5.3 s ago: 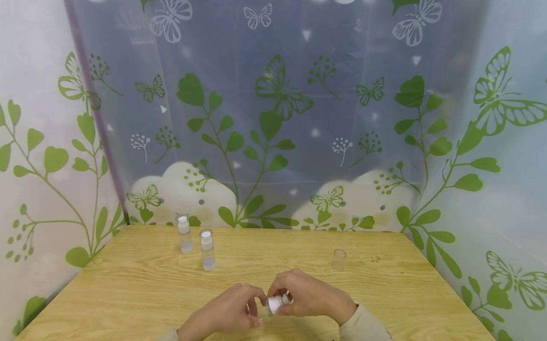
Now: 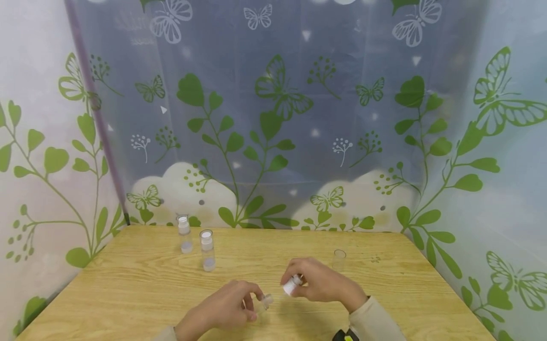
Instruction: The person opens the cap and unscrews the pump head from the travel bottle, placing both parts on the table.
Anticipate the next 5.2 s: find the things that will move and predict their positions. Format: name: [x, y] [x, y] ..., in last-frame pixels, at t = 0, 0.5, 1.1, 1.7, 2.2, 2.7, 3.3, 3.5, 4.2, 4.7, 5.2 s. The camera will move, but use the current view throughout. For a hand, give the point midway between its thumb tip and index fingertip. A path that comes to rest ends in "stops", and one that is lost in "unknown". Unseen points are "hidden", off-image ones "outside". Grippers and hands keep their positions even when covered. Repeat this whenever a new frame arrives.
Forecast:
white pump head: [291, 285] [295, 279] [299, 276] [300, 270] [301, 270] [306, 268] [313, 265] stops
right hand: [285, 284] [288, 277] [294, 275] [292, 261] [294, 261] [297, 259] [303, 254] stops

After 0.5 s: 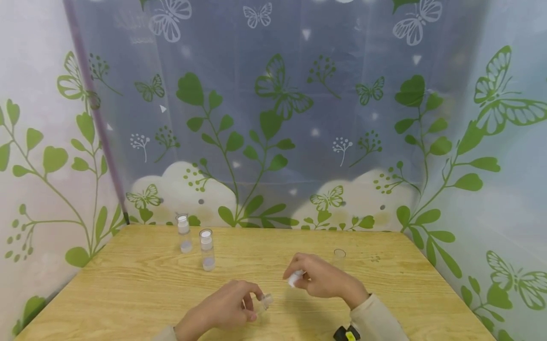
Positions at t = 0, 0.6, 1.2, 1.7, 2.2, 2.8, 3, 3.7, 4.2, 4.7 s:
white pump head: [295, 278] [299, 276] [300, 269] [301, 269] [306, 268] [313, 264] stops
right hand: [288, 276] [294, 274] [292, 260] [294, 260] [297, 258] [303, 254] stops

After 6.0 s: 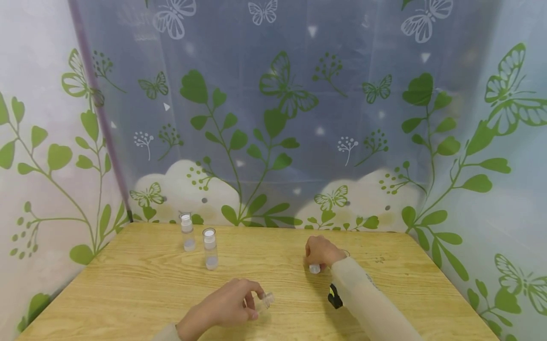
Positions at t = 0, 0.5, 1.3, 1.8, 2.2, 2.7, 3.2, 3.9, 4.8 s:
small clear travel bottle: [262, 304] [261, 304] [261, 305] [261, 304] [261, 304] [261, 304] [261, 303] [260, 290] [268, 265]
left hand: [262, 303] [261, 303] [261, 303] [261, 303] [262, 303] [262, 303] [261, 303] [264, 289] [274, 259]
right hand: [305, 258] [304, 258] [305, 259] [306, 258] [306, 259] [307, 259] [306, 259] [311, 263] [319, 278]

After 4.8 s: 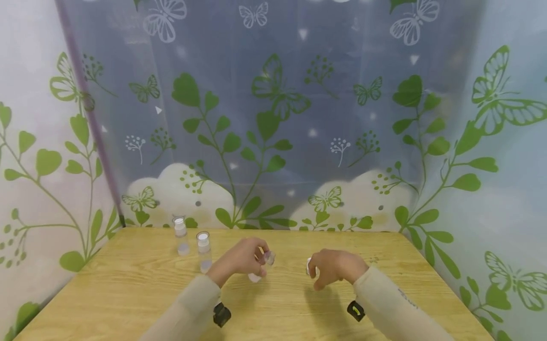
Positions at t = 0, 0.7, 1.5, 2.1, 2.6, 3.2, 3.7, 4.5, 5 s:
small clear travel bottle: [262, 267] [271, 261] [281, 257] stops
clear travel bottle with white pump: [204, 254] [204, 254] [204, 254] [204, 254] [204, 254] [204, 254] [204, 253] [209, 256] [231, 268]
clear plastic cap: [203, 239] [203, 239] [203, 239] [203, 239] [203, 239] [203, 239] [203, 239] [210, 238] [237, 252]
left hand: [268, 261] [273, 255] [280, 253] [270, 257] [248, 268] [208, 269] [205, 261] [214, 263] [232, 275]
right hand: [313, 280] [314, 281] [316, 282] [309, 283] [292, 282] [280, 284] [268, 286] [270, 283] [274, 278]

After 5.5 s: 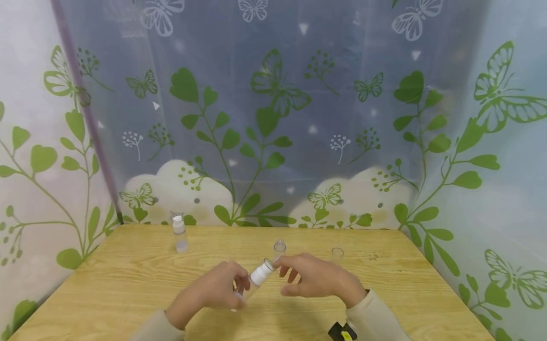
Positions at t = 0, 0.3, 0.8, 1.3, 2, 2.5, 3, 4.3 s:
clear travel bottle with white pump: [253, 285] [257, 289] [261, 302] [262, 303] [260, 304] [259, 303] [257, 300] [251, 299]
clear plastic cap: [265, 268] [273, 276] [278, 288] [279, 292] [278, 294] [278, 292] [275, 290] [269, 287]
left hand: [247, 293] [250, 300] [253, 308] [255, 308] [254, 311] [252, 308] [250, 307] [242, 306]
right hand: [276, 275] [275, 274] [273, 289] [271, 293] [269, 295] [269, 293] [267, 291] [266, 285]

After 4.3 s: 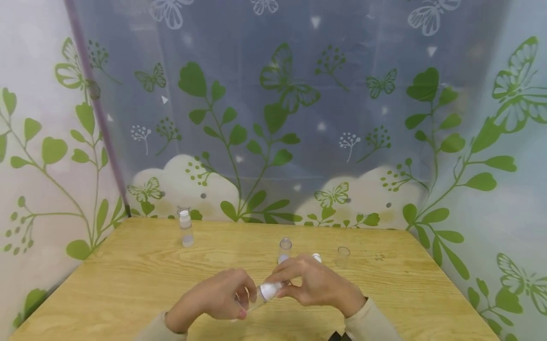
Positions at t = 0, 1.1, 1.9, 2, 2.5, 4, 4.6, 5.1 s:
clear plastic cap: [276, 285] [291, 283] [311, 279] [315, 278] [326, 278] [354, 280] stops
right hand: [273, 283] [286, 279] [303, 282] [306, 282] [316, 280] [349, 282] stops

